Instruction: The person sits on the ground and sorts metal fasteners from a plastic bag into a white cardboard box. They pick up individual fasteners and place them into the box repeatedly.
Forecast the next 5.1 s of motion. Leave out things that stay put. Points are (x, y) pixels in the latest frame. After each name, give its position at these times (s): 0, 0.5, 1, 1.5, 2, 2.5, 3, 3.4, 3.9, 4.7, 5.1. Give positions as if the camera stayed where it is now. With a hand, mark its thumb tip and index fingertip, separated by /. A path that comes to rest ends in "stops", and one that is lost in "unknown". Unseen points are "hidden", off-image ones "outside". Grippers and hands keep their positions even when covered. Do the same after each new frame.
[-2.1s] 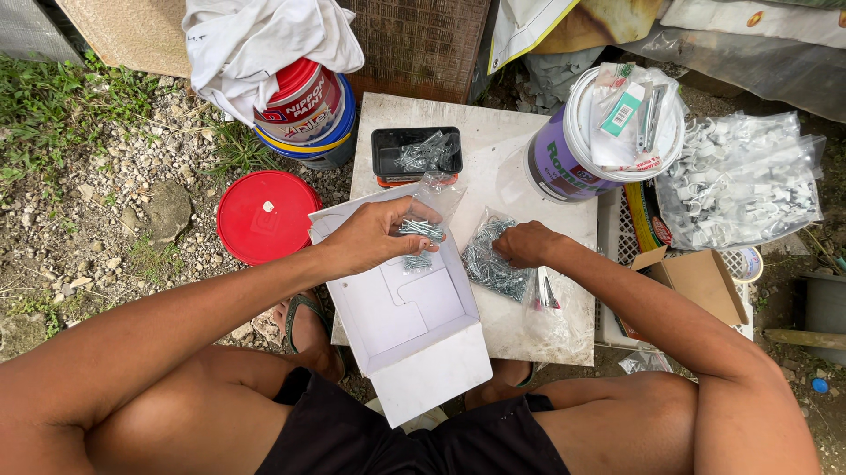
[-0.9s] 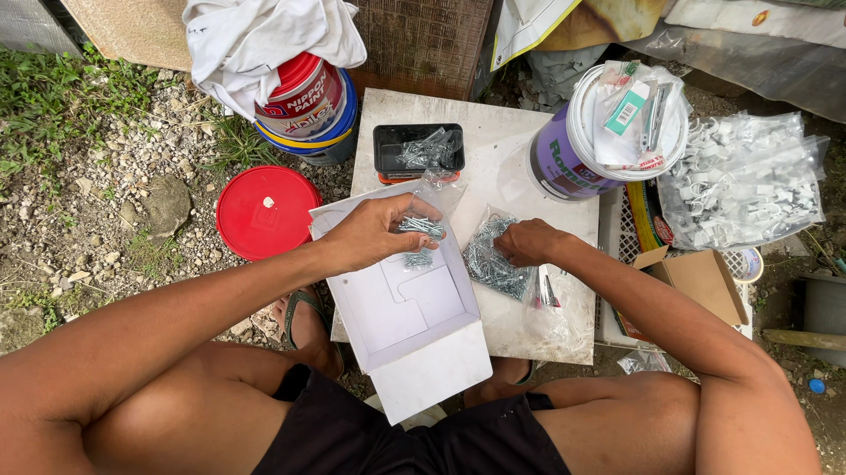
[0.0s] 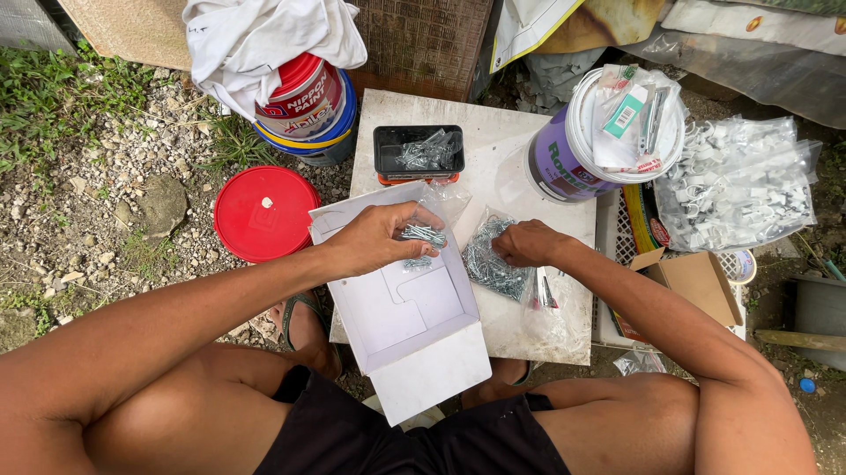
small clear plastic bag of nails: (430, 222) (428, 222) (427, 222) (427, 222) (427, 223) (427, 222) (424, 221) (425, 219) (426, 217) (430, 224) (443, 235)
pinch of silver nails: hidden hidden hidden hidden hidden hidden hidden hidden hidden (501, 198) (484, 215)
left hand: (422, 247)/(438, 224) (425, 246)/(440, 223) (425, 247)/(440, 223) (427, 248)/(441, 226) (426, 248)/(440, 225) (427, 248)/(441, 226) (424, 245)/(440, 222) (424, 243)/(440, 219) (427, 243)/(442, 217) (428, 248)/(443, 225) (440, 253)/(455, 234)
right hand: (511, 260)/(510, 258) (512, 260)/(512, 259) (514, 262)/(512, 260) (514, 262)/(511, 261) (511, 256)/(507, 254) (509, 253)/(505, 254) (509, 251)/(504, 250) (508, 248)/(505, 247) (507, 246)/(505, 244) (508, 194)/(505, 185) (492, 213)/(489, 207)

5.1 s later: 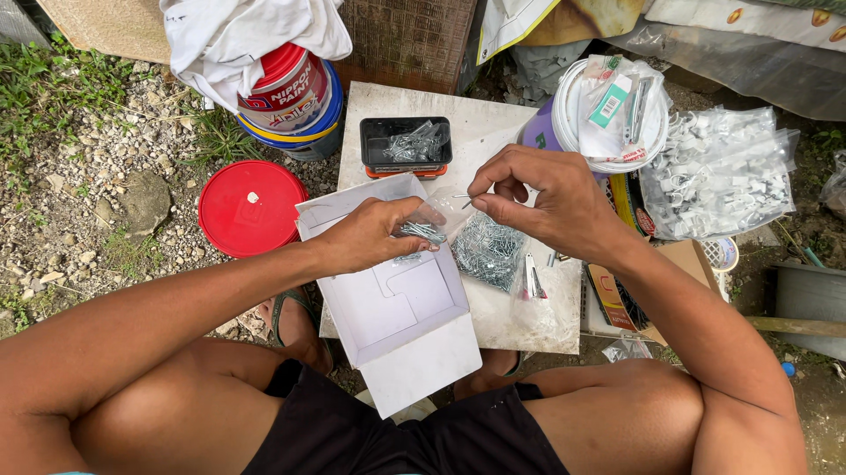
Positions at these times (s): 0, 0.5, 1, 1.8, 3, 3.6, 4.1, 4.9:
small clear plastic bag of nails: (428, 224) (431, 225) (431, 224) (425, 201) (411, 169) (418, 180) (418, 179) (415, 185)
left hand: (425, 243)/(440, 224) (432, 244)/(446, 223) (434, 244)/(446, 225) (426, 227)/(439, 200) (418, 200)/(428, 162) (424, 204)/(439, 173) (416, 206)/(432, 173) (410, 210)/(428, 177)
right hand: (475, 199)/(471, 193) (459, 215)/(464, 210) (457, 205)/(464, 201) (478, 184)/(481, 186) (499, 254)/(489, 245) (495, 249)/(491, 247) (486, 248)/(482, 244) (499, 220)/(497, 214)

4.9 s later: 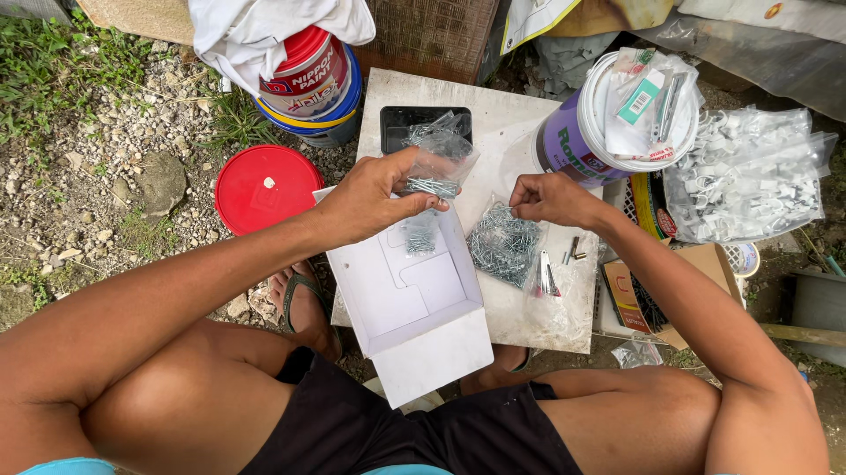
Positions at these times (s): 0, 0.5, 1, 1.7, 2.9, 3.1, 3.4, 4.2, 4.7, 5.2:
small clear plastic bag of nails: (438, 175) (446, 201) (483, 225) (484, 221) (467, 218) (465, 208) (465, 211) (458, 204) (455, 203) (445, 188)
pinch of silver nails: (510, 211) (543, 170) (510, 198) (517, 191) hidden hidden hidden hidden hidden hidden
left hand: (432, 201)/(452, 168) (440, 224)/(460, 200) (487, 252)/(504, 221) (479, 244)/(496, 220) (468, 236)/(474, 221) (467, 225)/(478, 209) (472, 229)/(481, 215) (464, 224)/(468, 204) (458, 224)/(466, 205) (444, 211)/(449, 191)
right hand: (516, 215)/(514, 209) (552, 176)/(566, 155) (519, 204)/(524, 192) (522, 193)/(527, 185) (488, 258)/(463, 217) (498, 229)/(501, 208) (490, 239)/(487, 220) (484, 227)/(491, 214) (479, 226)/(482, 216) (512, 167)/(506, 168)

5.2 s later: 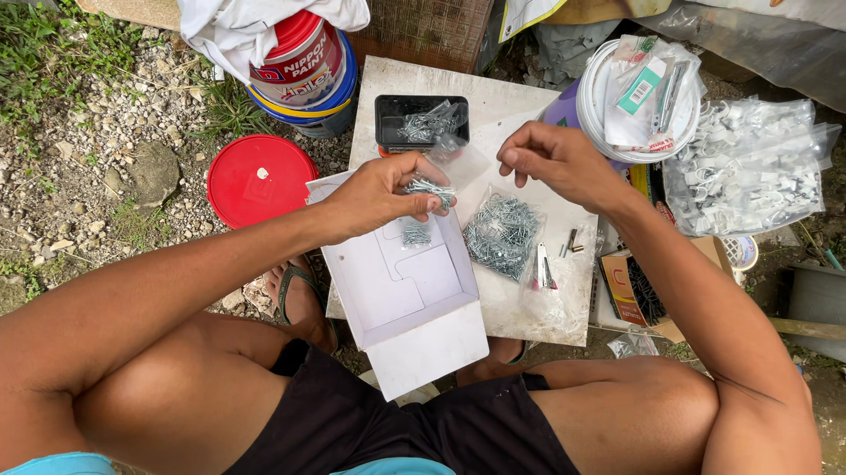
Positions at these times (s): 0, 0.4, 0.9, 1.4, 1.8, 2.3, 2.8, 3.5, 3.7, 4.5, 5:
small clear plastic bag of nails: (439, 179) (431, 144) (440, 146) (433, 152) (431, 154) (430, 158) (442, 181) (447, 200) (448, 200) (470, 225) (468, 216)
pinch of silver nails: hidden hidden hidden hidden hidden (501, 193) (530, 146) (494, 182) (489, 184) (482, 201) hidden
left hand: (437, 203)/(443, 183) (437, 172)/(446, 141) (449, 176)/(460, 139) (440, 181)/(448, 150) (441, 182)/(450, 152) (437, 186)/(448, 154) (441, 205)/(454, 181) (451, 219)/(464, 198) (448, 219)/(465, 197) (475, 246)/(493, 227) (471, 237)/(486, 221)
right hand: (508, 158)/(502, 159) (508, 236)/(500, 224) (503, 238)/(504, 234) (504, 231)/(510, 227) (498, 221)/(504, 219) (507, 195)/(511, 190) (529, 148)/(532, 138) (490, 187)/(494, 176) (489, 188)/(488, 175) (481, 213)/(462, 204) (486, 186)/(470, 180)

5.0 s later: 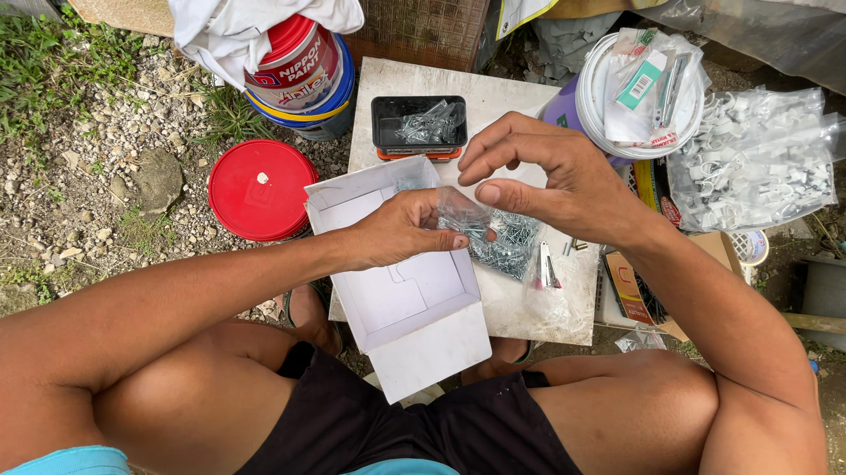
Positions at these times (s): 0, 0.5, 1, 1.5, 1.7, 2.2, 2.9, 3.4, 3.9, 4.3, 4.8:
small clear plastic bag of nails: (464, 219) (454, 191) (448, 182) (447, 192) (439, 190) (430, 185) (429, 184) (427, 181) (428, 176) (427, 174) (433, 190)
pinch of silver nails: hidden hidden hidden hidden hidden hidden hidden hidden hidden (498, 193) (498, 143)
left hand: (468, 240)/(482, 223) (447, 215)/(462, 190) (447, 218)/(461, 187) (444, 218)/(455, 200) (441, 216)/(452, 196) (435, 207)/(446, 185) (430, 204)/(440, 187) (426, 206)/(436, 187) (422, 201)/(434, 180) (426, 198)/(437, 175) (431, 213)/(442, 191)
right hand: (478, 190)/(463, 184) (500, 156)/(490, 145) (497, 239)/(491, 229) (509, 237)/(498, 224) (510, 250)/(507, 236) (509, 242)/(509, 242) (492, 227)/(496, 227) (501, 214)/(509, 211) (509, 226)/(513, 225) (504, 195)/(509, 196) (504, 142)/(510, 135)

